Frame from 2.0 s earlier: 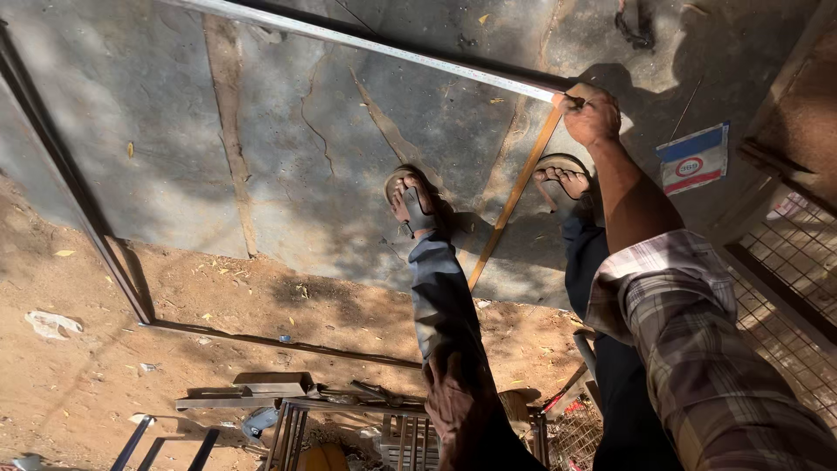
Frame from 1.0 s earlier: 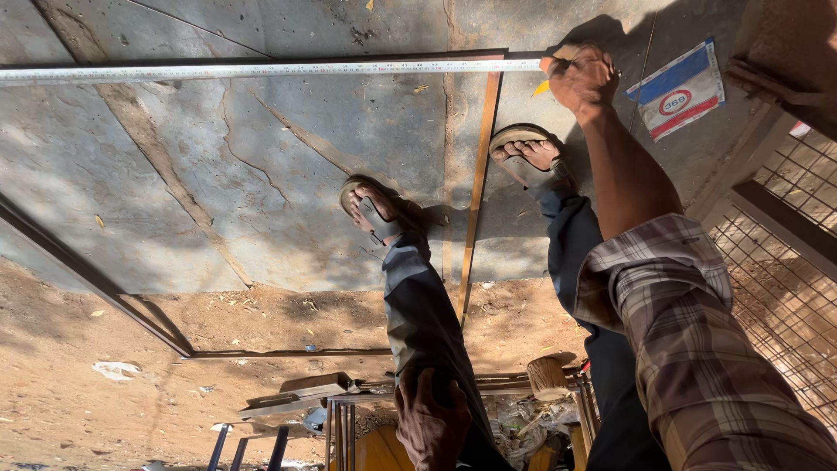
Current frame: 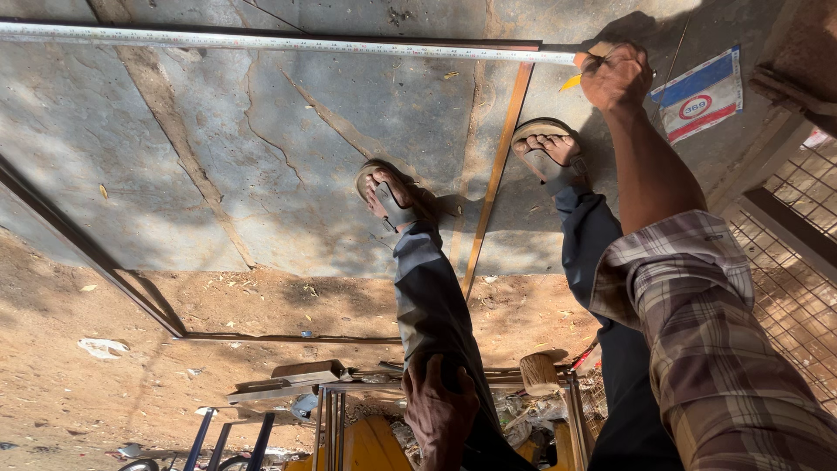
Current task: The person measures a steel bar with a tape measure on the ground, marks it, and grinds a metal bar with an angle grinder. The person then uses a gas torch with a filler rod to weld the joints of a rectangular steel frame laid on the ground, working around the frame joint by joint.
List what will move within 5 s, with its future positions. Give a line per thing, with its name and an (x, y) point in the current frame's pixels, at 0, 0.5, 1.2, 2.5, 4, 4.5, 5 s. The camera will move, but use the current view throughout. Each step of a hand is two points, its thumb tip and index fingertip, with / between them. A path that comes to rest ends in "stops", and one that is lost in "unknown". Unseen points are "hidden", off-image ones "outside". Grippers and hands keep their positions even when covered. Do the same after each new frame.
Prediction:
tape measure: (591, 60) (521, 140) (283, 385) outside outside outside (10, 15)
square steel bar: (63, 235) (63, 235) (63, 235) (63, 235) (133, 155) (134, 183) (139, 192)
left hand: (463, 374)/(437, 355) (437, 357)/(422, 342) outside outside (112, 146)/(121, 142) (123, 211)/(129, 202) (122, 233)/(126, 221)
right hand: (583, 43)/(588, 48) (472, 147)/(486, 109) (200, 380)/(250, 356) outside outside outside (24, 49)/(21, 14)

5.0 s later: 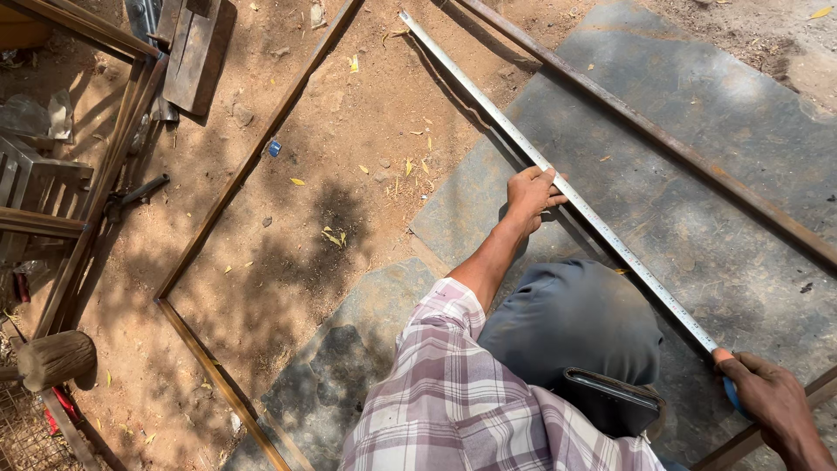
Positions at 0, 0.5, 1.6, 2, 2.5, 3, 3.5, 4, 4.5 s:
tape measure: (732, 378) (726, 385) outside outside outside outside outside outside outside
square steel bar: (565, 199) (565, 203) (564, 234) (566, 238) (569, 239) (638, 283) (670, 307) (655, 307) (662, 316)
left hand: (553, 165)/(558, 167) (552, 175)/(549, 173) (544, 181)/(540, 183) (541, 180)/(535, 183) (541, 180)/(530, 183) (634, 218)/(639, 213) outside outside (772, 463)/(751, 453)
right hand: (715, 351)/(726, 362) (708, 356)/(720, 369) outside outside outside outside outside outside outside

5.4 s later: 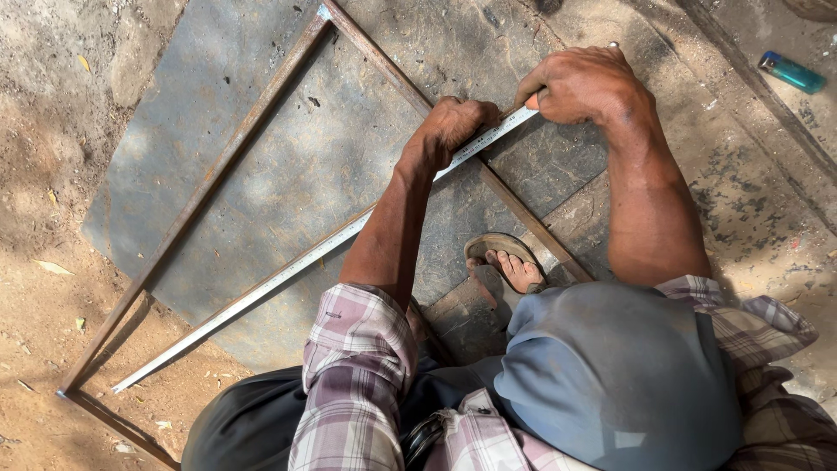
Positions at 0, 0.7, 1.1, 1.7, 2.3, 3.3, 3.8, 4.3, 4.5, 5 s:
tape measure: (544, 98) (543, 96) (543, 96) (552, 139) (596, 236) (800, 296) stops
square steel bar: (311, 249) (306, 253) (307, 251) (351, 235) (390, 227) (468, 142) (464, 140) (454, 141) (453, 140) (395, 208)
left hand: (497, 118)/(493, 130) (509, 118)/(500, 128) (512, 114)/(503, 122) (499, 115)/(499, 125) (508, 134)/(495, 126) (487, 132)/(482, 126) (479, 134)/(473, 128) (475, 133)/(469, 128) (472, 132)/(464, 128) (486, 132)/(477, 128)
right hand: (550, 106)/(524, 99) (563, 104)/(526, 98) (560, 102)/(525, 97) (537, 153)/(536, 148) (556, 248)/(557, 240) outside outside outside outside (725, 332)/(714, 327)

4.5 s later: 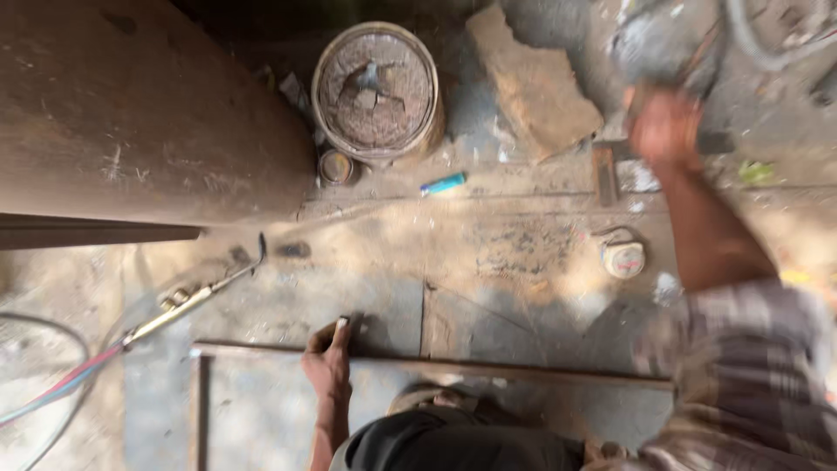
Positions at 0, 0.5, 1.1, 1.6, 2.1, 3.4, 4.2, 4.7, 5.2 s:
square steel bar: (337, 340) (321, 429) outside outside outside outside outside outside outside
green angle grinder: hidden (600, 60) (634, 102) (637, 237) (423, 302) (406, 297) (406, 296) (410, 291) (398, 298)
left hand: (344, 325)/(341, 325) (347, 322)/(344, 322) (361, 307)/(355, 308) (361, 305)/(354, 305) (364, 304)/(355, 302) (360, 303)/(356, 306) (357, 304)/(355, 306) (371, 323)/(357, 304) (384, 315)/(360, 312)
right hand: (618, 123)/(631, 110) (621, 315)/(617, 315) (585, 131)/(596, 129) (608, 262)/(595, 224) (449, 313)/(437, 316) (417, 329)/(415, 299) (416, 326)/(410, 295) (419, 321)/(410, 290) (406, 327)/(397, 299)

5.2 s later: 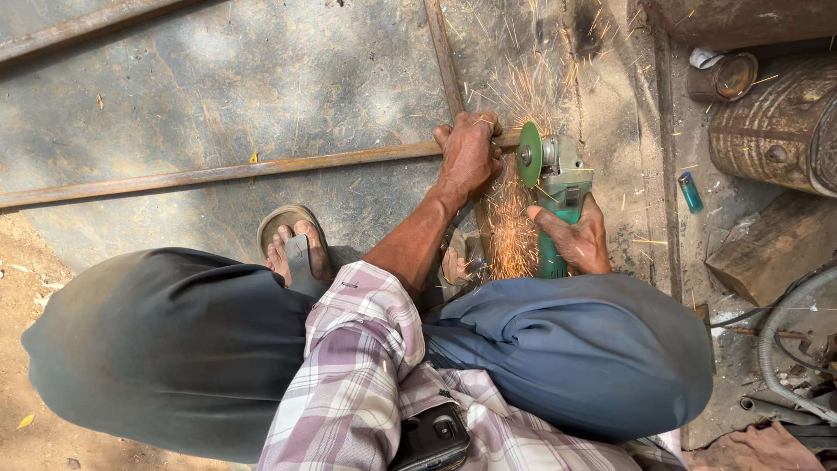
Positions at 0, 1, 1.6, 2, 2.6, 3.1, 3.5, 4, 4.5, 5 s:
square steel bar: (251, 170) (245, 168) (247, 167) (375, 171) (493, 194) (493, 194) (456, 183) (461, 190) (392, 169) (367, 121)
green angle grinder: (558, 191) (557, 178) (582, 216) (637, 303) (767, 357) (762, 285) (779, 274) (784, 251) hidden hidden
left hand: (495, 164)/(496, 138) (495, 161)/(496, 136) (495, 163)/(495, 135) (494, 149)/(495, 122) (545, 191)/(590, 147) (225, 108)/(238, 47) (238, 181)/(249, 122) (257, 143)/(265, 120) (259, 136)/(270, 113) (235, 137)/(220, 110)
right hand: (532, 211)/(548, 186) (532, 197)/(551, 168) (561, 240)/(572, 221) (621, 322)/(625, 305) (756, 342)/(746, 334) (752, 280)/(758, 276) (784, 267)/(824, 269) (759, 257)/(815, 252) (681, 265)/(724, 272) (609, 145)/(606, 137)

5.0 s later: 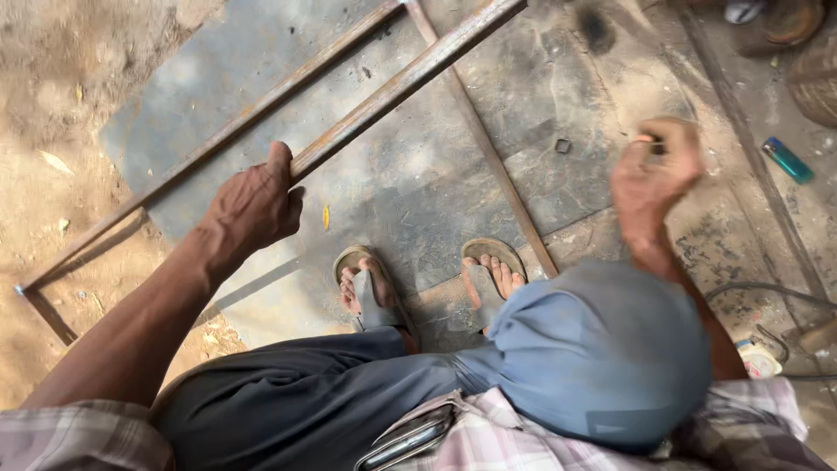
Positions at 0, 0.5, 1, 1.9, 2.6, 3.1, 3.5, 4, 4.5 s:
square steel bar: (301, 165) (278, 229) (342, 339) (377, 348) (364, 362) (356, 366) (371, 369) (360, 381) (350, 390)
left hand: (298, 199)/(285, 181) (363, 184)/(357, 161) outside outside outside outside/(589, 460) outside outside outside
right hand: (640, 129)/(632, 123) (435, 160)/(446, 144) (506, 312)/(537, 284) (465, 340)/(475, 329) (455, 340)/(465, 329) (460, 350)/(464, 331) (439, 350)/(436, 327) (443, 351)/(435, 334) (453, 339)/(449, 338)

